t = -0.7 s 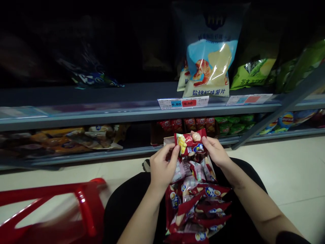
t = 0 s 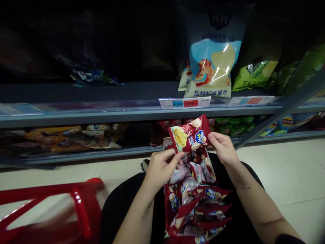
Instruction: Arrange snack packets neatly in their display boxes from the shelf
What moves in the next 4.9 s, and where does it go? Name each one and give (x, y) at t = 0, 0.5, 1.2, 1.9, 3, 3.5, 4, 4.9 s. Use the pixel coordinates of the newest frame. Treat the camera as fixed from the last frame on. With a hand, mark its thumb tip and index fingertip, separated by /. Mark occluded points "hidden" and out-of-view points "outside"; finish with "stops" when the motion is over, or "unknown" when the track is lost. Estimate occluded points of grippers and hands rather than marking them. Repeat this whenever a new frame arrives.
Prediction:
red snack packet: (190, 136) (207, 138) (208, 140) (192, 161) (186, 156) (183, 146) (183, 153) (181, 152)
red snack packet: hidden (179, 169) (178, 170) hidden hidden (176, 136) hidden hidden
left hand: (184, 153)/(181, 165) (180, 164)/(180, 158) (166, 165)/(177, 168) (183, 152)/(182, 148) (189, 164)/(190, 158) (181, 147)/(175, 132) (172, 148)/(168, 150) (170, 151)/(165, 156)
right hand: (207, 136)/(203, 136) (211, 138)/(209, 135) (218, 129)/(213, 130) (195, 159)/(190, 153) (196, 147)/(193, 148) (193, 159)/(195, 139) (197, 168)/(193, 146) (195, 159)/(199, 157)

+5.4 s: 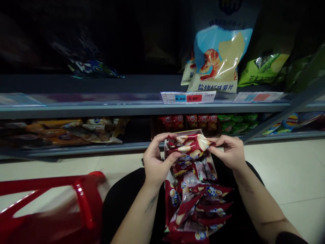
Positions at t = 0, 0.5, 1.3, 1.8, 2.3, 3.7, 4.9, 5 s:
red snack packet: (188, 144) (202, 139) (191, 150) (172, 151) (152, 152) (174, 155) (180, 163) (184, 160)
red snack packet: hidden (193, 121) (196, 132) (182, 136) (167, 140) (192, 152) (203, 164) (208, 160)
red snack packet: hidden hidden hidden (197, 156) (209, 140) (210, 155) (209, 136) (208, 134)
left hand: (180, 151)/(172, 136) (195, 174)/(166, 131) (200, 167)/(192, 149) unknown
right hand: (207, 148)/(214, 151) (218, 138)/(226, 142) (200, 153)/(199, 142) (193, 175)/(199, 165) (215, 136)/(216, 129) (212, 148)/(207, 153) (219, 131)/(216, 128) (216, 132)/(213, 129)

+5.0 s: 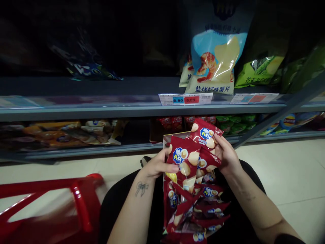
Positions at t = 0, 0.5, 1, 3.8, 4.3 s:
red snack packet: (182, 161) (178, 156) (186, 143) (170, 155) (172, 155)
red snack packet: (206, 161) (200, 161) (208, 142) (183, 142) (186, 142)
red snack packet: (206, 135) (208, 134) (205, 128) (202, 140) (204, 146)
left hand: (176, 172)/(184, 154) (176, 164)/(179, 148) (189, 149)/(183, 140) (159, 159)/(172, 141) (162, 158)/(174, 145)
right hand: (213, 133)/(211, 130) (225, 128)/(217, 128) (224, 129)/(208, 127) (208, 138)/(211, 139) (210, 134)/(208, 138)

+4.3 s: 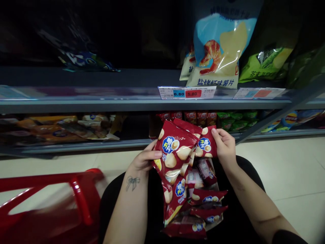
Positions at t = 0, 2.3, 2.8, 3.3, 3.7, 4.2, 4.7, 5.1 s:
red snack packet: (173, 150) (133, 126) (136, 126) stops
red snack packet: (205, 142) (196, 137) (186, 146) (176, 146) (166, 146) (176, 145) (169, 134) (165, 131)
red snack packet: hidden hidden hidden hidden (183, 165) (194, 144) (188, 138) (185, 137)
left hand: (162, 154)/(174, 141) (137, 132)/(127, 134) (186, 151)/(184, 141) unknown
right hand: (212, 130)/(209, 134) (205, 132)/(208, 131) (197, 139)/(199, 139) (193, 179)/(185, 176) (195, 178)/(187, 173) (200, 141)/(193, 139) (201, 144)/(199, 137) (192, 159)/(193, 159)

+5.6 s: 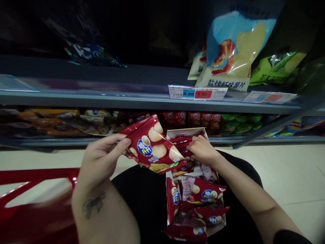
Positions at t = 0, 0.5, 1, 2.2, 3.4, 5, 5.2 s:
red snack packet: (133, 133) (184, 142) (188, 156) (178, 147) (189, 150) hidden hidden
red snack packet: (151, 147) (186, 161) (190, 175) (180, 164) (191, 164) (116, 119) (104, 132)
red snack packet: hidden (206, 143) (206, 143) (206, 143) (205, 143) (203, 145) (198, 148)
left hand: (133, 140)/(133, 144) (178, 151)/(178, 157) (182, 161)/(182, 168) (164, 153)/(167, 154) (181, 156)/(184, 158) (129, 116)/(131, 119) (132, 119)/(132, 118)
right hand: (191, 156)/(190, 153) (210, 141)/(211, 138) (213, 145)/(207, 145) (211, 152)/(210, 154) (200, 177)/(201, 173) (211, 147)/(212, 145) (208, 149)/(209, 149)

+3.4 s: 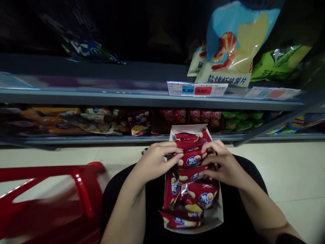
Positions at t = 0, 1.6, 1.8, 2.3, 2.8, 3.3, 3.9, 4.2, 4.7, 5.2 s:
red snack packet: (191, 161) (116, 117) (105, 129) hidden hidden hidden hidden hidden hidden hidden
red snack packet: (205, 140) (202, 142) (197, 145) (196, 146) (210, 140) (209, 140) (199, 150) (200, 148) (198, 151) (198, 151)
red snack packet: hidden (192, 187) (192, 187) (192, 187) (192, 187) (196, 188) (184, 166) (197, 167) hidden hidden
left hand: (181, 154)/(184, 155) (129, 114)/(132, 116) (132, 117)/(132, 116) unknown
right hand: (200, 174)/(201, 169) (212, 144)/(213, 142) (208, 146)/(210, 146) (207, 149)/(208, 149) (217, 141)/(219, 139) (216, 140)/(219, 139) (209, 147)/(205, 150) (213, 142)/(203, 150) (210, 141)/(207, 150) (211, 141)/(210, 154)

